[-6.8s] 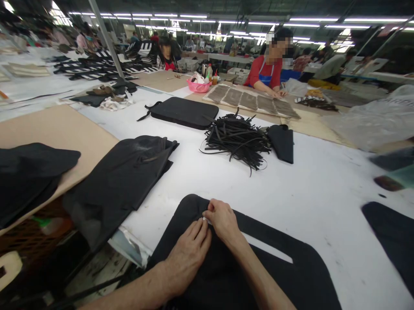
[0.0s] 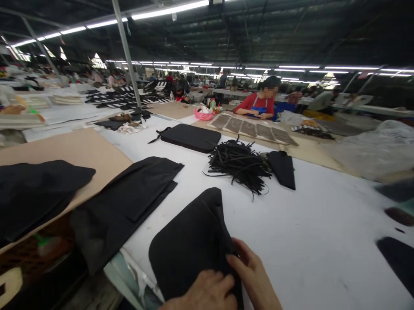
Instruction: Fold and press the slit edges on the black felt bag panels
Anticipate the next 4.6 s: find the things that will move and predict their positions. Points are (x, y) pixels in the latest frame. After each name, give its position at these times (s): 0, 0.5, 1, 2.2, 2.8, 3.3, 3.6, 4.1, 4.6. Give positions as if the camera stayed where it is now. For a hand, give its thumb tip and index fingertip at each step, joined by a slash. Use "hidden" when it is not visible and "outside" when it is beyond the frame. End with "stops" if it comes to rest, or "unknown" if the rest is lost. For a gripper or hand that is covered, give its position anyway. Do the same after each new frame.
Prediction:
black felt panel with slit: (193, 248) (217, 265) (231, 278) (238, 282) (256, 271) (252, 270) (248, 276) (242, 286) (247, 303)
left hand: (228, 302)/(223, 305) outside (222, 229)/(225, 226) unknown
right hand: (226, 252)/(224, 236) (263, 253)/(256, 250) (273, 249)/(263, 240) (343, 292)/outside (313, 257)/(306, 267) (336, 264)/(331, 279) outside outside/(316, 288) outside

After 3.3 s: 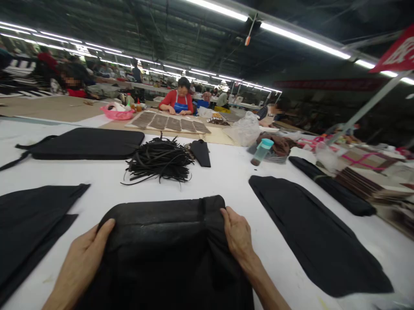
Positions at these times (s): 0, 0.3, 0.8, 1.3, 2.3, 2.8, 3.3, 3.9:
black felt panel with slit: (168, 258) (166, 266) (162, 280) (177, 287) (183, 308) (184, 306) (178, 284) (177, 292)
right hand: (226, 209)/(226, 220) (256, 211)/(255, 223) (225, 244)/(220, 232) (215, 284)/(219, 294) outside unknown

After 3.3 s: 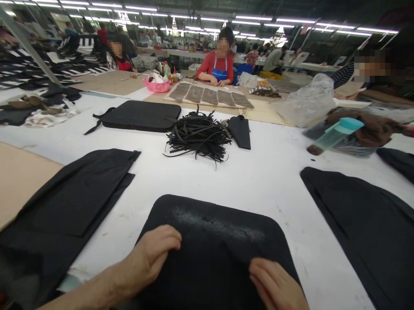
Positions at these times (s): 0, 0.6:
left hand: (168, 244)/(183, 251) (200, 207)/(194, 208)
right hand: (254, 261)/(246, 252) (227, 213)/(231, 218)

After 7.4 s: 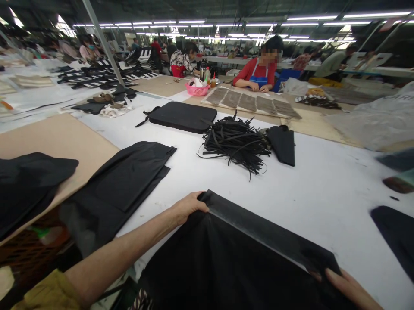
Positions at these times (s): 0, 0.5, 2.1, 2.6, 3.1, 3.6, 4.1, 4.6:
black felt panel with slit: (236, 263) (234, 266) (235, 231) (240, 227) (236, 279) stops
thin black strip: hidden hidden hidden hidden (249, 189) (257, 216) (259, 257) (250, 244)
left hand: (209, 211)/(214, 203) (193, 220)/(208, 214) (182, 198)/(190, 196) (216, 204)/(222, 208) (245, 203)/(261, 194) (236, 202)/(237, 206) (225, 239)/(217, 246) (216, 222)/(206, 227)

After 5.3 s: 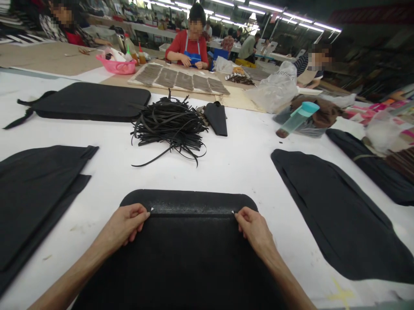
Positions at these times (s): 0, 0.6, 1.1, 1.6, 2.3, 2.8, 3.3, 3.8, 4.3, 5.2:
black felt panel with slit: (188, 257) (188, 257) (188, 257) (188, 257) (188, 257) (189, 252) (182, 256) (170, 262) (144, 277) (144, 277)
thin black strip: (192, 216) (175, 219) (176, 219) (182, 220) (187, 220) (191, 222) (174, 225) stops
thin black strip: (158, 158) (158, 158) (158, 158) (158, 158) (158, 158) (158, 158) (161, 154) (154, 169) (152, 206) (203, 207)
left hand: (153, 212)/(145, 221) (147, 212)/(145, 218) (147, 212)/(145, 217) (143, 214)/(146, 211) (177, 231)/(193, 215) (132, 232)/(154, 217) (137, 177)/(146, 174) (123, 184)/(127, 190) (106, 212)/(107, 224) (152, 203)/(153, 207)
right hand: (236, 214)/(239, 224) (234, 215)/(239, 226) (235, 215)/(240, 226) (240, 214)/(242, 218) (208, 228)/(198, 213) (242, 232)/(229, 216) unknown

